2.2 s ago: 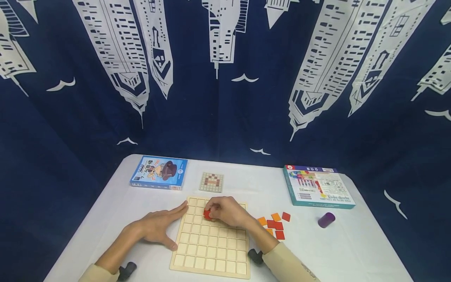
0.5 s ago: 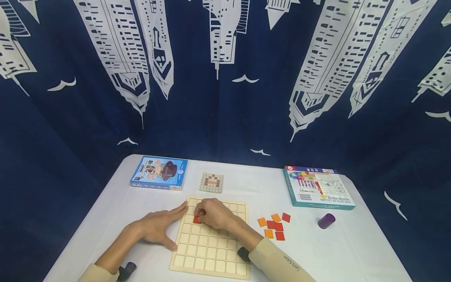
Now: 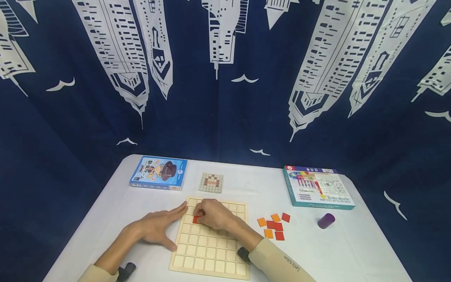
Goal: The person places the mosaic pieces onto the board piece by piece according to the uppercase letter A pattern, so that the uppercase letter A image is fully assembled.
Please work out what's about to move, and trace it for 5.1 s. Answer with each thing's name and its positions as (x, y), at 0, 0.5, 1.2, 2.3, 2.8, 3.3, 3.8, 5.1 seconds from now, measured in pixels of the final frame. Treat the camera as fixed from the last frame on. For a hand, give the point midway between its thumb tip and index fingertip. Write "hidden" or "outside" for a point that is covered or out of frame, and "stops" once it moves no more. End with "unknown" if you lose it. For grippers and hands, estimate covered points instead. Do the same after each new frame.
right hand: (201, 219) (203, 218) (228, 215) (277, 222) (282, 228) (282, 227) (281, 227) (277, 220)

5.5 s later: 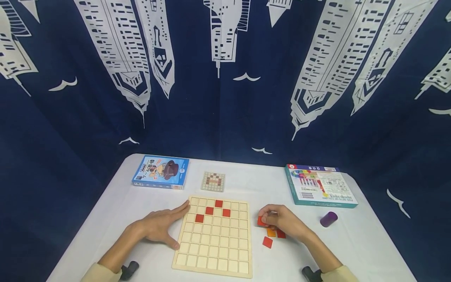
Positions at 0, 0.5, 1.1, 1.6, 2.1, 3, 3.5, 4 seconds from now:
red square mosaic tile: (262, 222) (239, 221) (214, 223) (205, 225) (198, 226) stops
right hand: (265, 218) (242, 217) (218, 220) (209, 221) (203, 223) (202, 226) (202, 227) (207, 225)

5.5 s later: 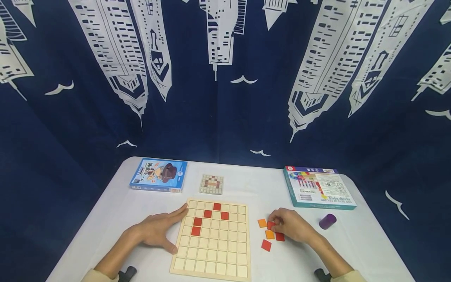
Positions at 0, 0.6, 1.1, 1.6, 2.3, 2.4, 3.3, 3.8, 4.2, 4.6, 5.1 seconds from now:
red square mosaic tile: (271, 226) (271, 226) (271, 226) (268, 225) (256, 227) (251, 227) (212, 233) (197, 237) (194, 239) stops
right hand: (275, 227) (275, 226) (275, 226) (272, 224) (259, 224) (255, 224) (217, 231) (202, 235) (199, 239) stops

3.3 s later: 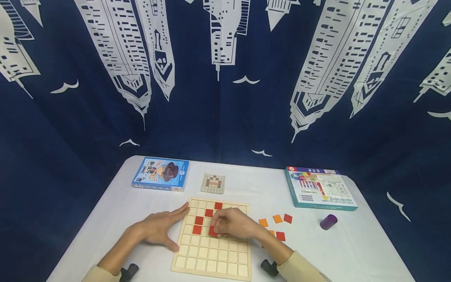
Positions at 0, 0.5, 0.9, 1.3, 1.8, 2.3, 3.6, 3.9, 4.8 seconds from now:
red square mosaic tile: (213, 232) (198, 236) (195, 238) stops
right hand: (218, 229) (203, 234) (200, 237) (200, 238) (200, 238) (200, 239) (243, 227) (267, 222) (291, 218)

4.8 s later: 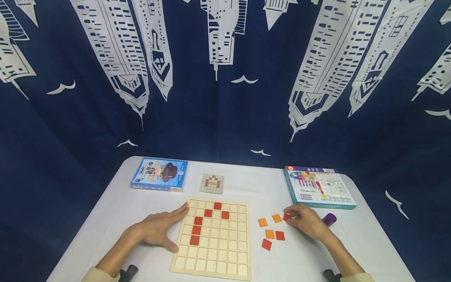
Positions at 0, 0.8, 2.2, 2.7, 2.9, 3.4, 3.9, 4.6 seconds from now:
red square mosaic tile: (287, 217) (287, 217) (249, 220) (234, 224) stops
right hand: (290, 218) (291, 218) (252, 217) (239, 222) stops

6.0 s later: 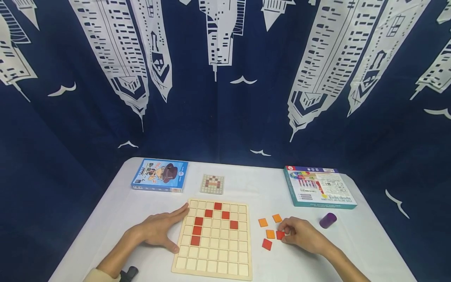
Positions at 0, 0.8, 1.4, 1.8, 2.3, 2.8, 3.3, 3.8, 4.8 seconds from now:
red square mosaic tile: (280, 234) (280, 235) (272, 234) (258, 234) (239, 233) (235, 233) stops
right hand: (286, 238) (285, 234) (277, 231) (263, 232) (245, 232) (240, 232) (240, 233) (240, 234) (257, 236)

